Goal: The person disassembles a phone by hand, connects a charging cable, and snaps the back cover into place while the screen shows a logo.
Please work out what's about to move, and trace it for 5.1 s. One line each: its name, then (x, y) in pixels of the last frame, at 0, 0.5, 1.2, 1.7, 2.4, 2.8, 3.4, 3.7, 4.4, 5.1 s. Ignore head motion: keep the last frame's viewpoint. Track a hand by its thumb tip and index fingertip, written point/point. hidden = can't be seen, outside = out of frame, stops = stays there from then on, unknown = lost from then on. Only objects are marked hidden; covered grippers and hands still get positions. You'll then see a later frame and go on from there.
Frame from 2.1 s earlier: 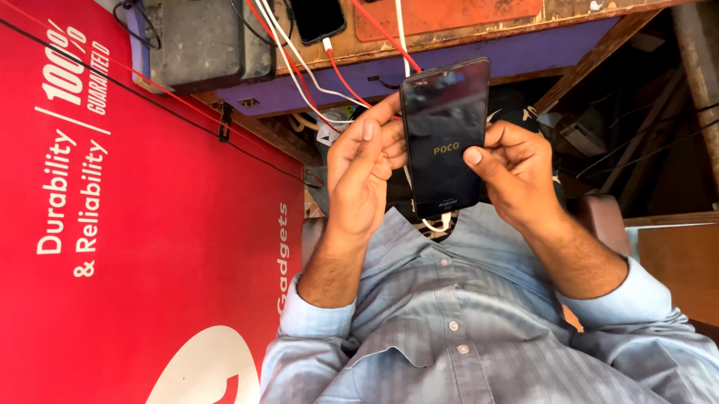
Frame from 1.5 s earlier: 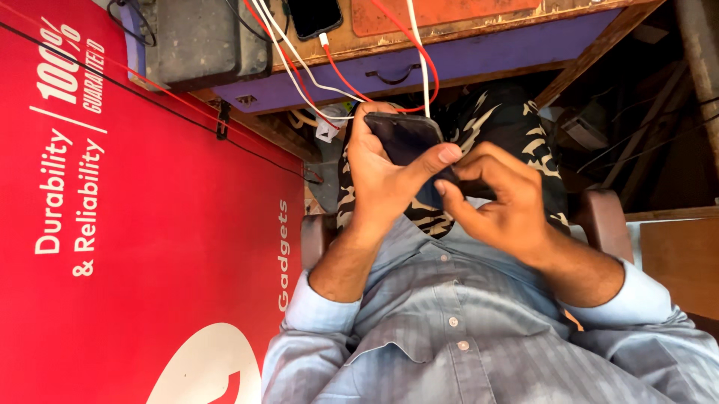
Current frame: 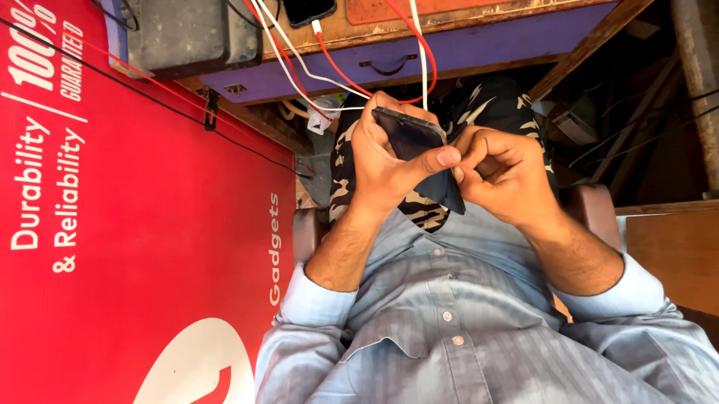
black POCO smartphone with open back: (420, 151) (418, 152) (418, 151) (417, 153) (417, 152) (417, 151) (405, 157) (409, 157) (435, 113) (431, 117)
left hand: (453, 154)/(405, 121) (450, 151)/(402, 129) (453, 147)/(401, 129) (449, 149)/(402, 132) (448, 149)/(404, 131) (448, 148)/(409, 124) (420, 129)/(384, 110) (427, 130)/(390, 113) (387, 104)/(403, 78) (400, 115)/(400, 79)
right hand: (457, 174)/(465, 177) (458, 177)/(465, 177) (460, 172)/(468, 173) (460, 176)/(468, 177) (457, 176)/(466, 178) (457, 169)/(468, 174) (458, 168)/(449, 159) (452, 176)/(447, 162) (448, 162)/(433, 141) (448, 165)/(431, 142)

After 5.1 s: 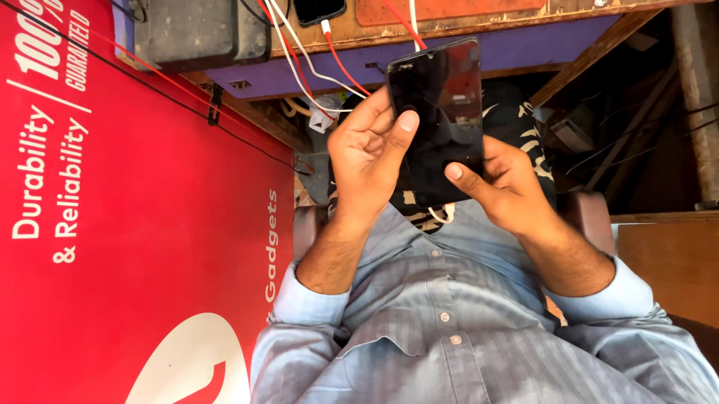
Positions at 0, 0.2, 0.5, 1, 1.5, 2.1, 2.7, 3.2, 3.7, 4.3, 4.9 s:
black POCO smartphone with open back: (439, 121) (439, 124) (442, 123) (442, 121) (437, 131) (434, 147) (427, 153) (429, 131) (449, 130) (454, 131) (465, 141)
left hand: (410, 117)/(410, 82) (401, 114)/(407, 85) (388, 113)/(408, 91) (400, 115)/(410, 98) (433, 177)/(409, 58) (437, 211)/(422, 103) (441, 209)/(404, 130) (438, 159)/(421, 99) (385, 129)/(466, 87) (486, 186)/(443, 113) (501, 196)/(460, 138)
right hand: (454, 169)/(437, 146) (468, 157)/(440, 141) (477, 153)/(446, 143) (472, 153)/(443, 138) (473, 154)/(466, 121) (474, 163)/(460, 136) (459, 174)/(453, 144) (453, 167)/(456, 146) (489, 148)/(456, 135) (497, 190)/(523, 105) (513, 204)/(557, 88)

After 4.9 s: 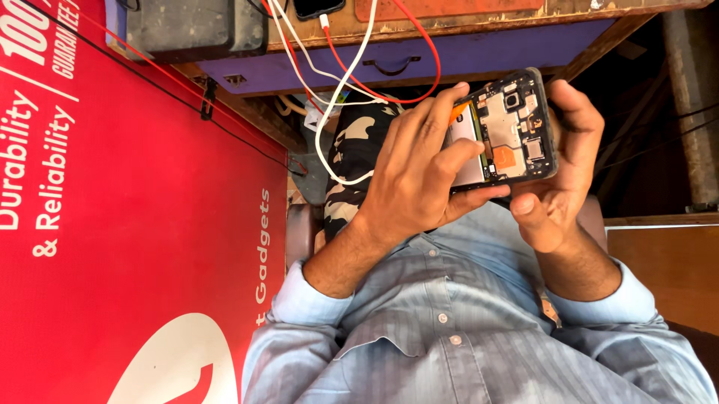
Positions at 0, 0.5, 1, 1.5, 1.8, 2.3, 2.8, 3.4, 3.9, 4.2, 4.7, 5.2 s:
black POCO smartphone with open back: (474, 139) (469, 130) (473, 134) (496, 145) (496, 146) (495, 140) (492, 150) (428, 125) (433, 141) (448, 148) (452, 149) (467, 167)
left hand: (509, 195)/(470, 136) (505, 190)/(481, 149) (505, 195)/(484, 154) (512, 207)/(502, 164) (511, 208)/(504, 161) (505, 200)/(506, 158) (504, 199)/(507, 163) (398, 136)/(431, 105) (371, 122)/(455, 112) (387, 127)/(472, 131) (390, 127)/(475, 135) (405, 129)/(488, 145)
right hand: (523, 204)/(567, 89) (520, 199)/(546, 93) (516, 187)/(543, 88) (535, 202)/(570, 71) (537, 201)/(571, 71) (535, 192)/(568, 72) (529, 186)/(559, 83) (501, 187)/(513, 118) (503, 164)/(494, 159) (515, 161)/(506, 158) (512, 160)/(503, 159) (517, 178)/(511, 186)

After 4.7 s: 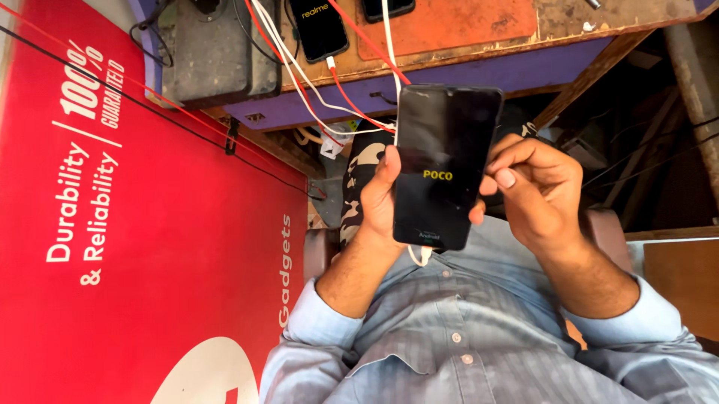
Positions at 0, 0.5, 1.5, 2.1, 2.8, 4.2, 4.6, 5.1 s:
black POCO smartphone with open back: (443, 166) (459, 182) (470, 187) stops
left hand: (383, 148)/(464, 151) (399, 149)/(479, 160) (416, 147)/(490, 163) (415, 153)/(487, 160) (414, 152)/(484, 158) (419, 157)/(477, 157) stops
right hand: (501, 173)/(493, 173) (506, 191)/(502, 198) (506, 204)/(509, 207) (511, 203)/(511, 208) (511, 200)/(509, 207) (507, 200)/(512, 206) (511, 202)/(512, 208) (514, 205)/(500, 199)

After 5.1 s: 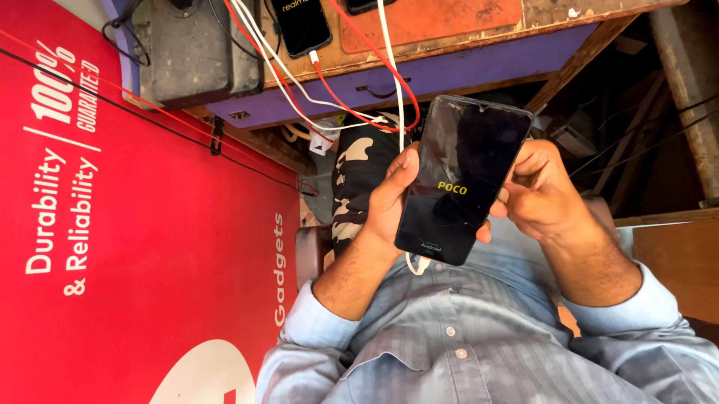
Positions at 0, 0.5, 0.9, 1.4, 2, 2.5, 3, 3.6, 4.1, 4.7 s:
black POCO smartphone with open back: (461, 180) (460, 179) (463, 180) (464, 183) (464, 184) (464, 183) (464, 180) (440, 161) (417, 142) (411, 167)
left hand: (406, 154)/(465, 154) (404, 155)/(463, 152) (408, 158)/(459, 156) (407, 163)/(455, 156) (405, 165)/(443, 153) (407, 165)/(439, 154) (408, 163)/(432, 159) (388, 148)/(423, 137) (372, 146)/(402, 126) (390, 170)/(382, 109)
right hand: (504, 198)/(489, 192) (506, 199)/(489, 192) (500, 201)/(490, 197) (531, 209)/(488, 197) (507, 197)/(499, 202) (511, 201)/(494, 200) (509, 197)/(497, 189) (496, 163)/(485, 160) (443, 196)/(434, 179) (443, 195)/(464, 188)

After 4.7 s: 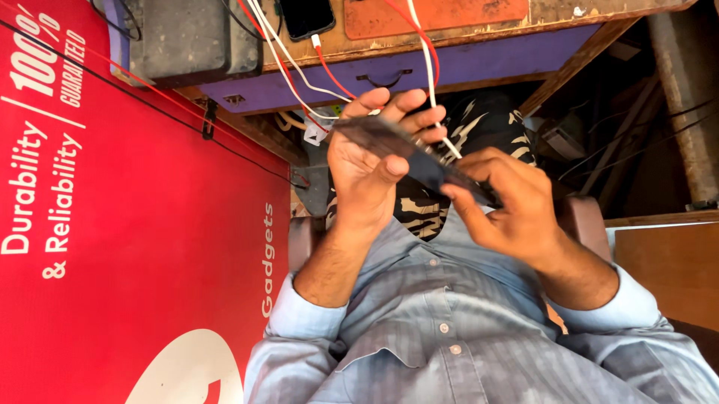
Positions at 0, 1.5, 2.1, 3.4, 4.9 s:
black POCO smartphone with open back: (413, 159) (418, 192) stops
left hand: (394, 160)/(387, 99) (432, 184)/(391, 168) (436, 181)/(397, 168) (446, 190)/(406, 174) (447, 197)/(406, 177)
right hand: (444, 189)/(465, 182) (454, 202)/(454, 205) (453, 206)/(457, 208) (461, 217)/(468, 215) (466, 221)/(461, 207)

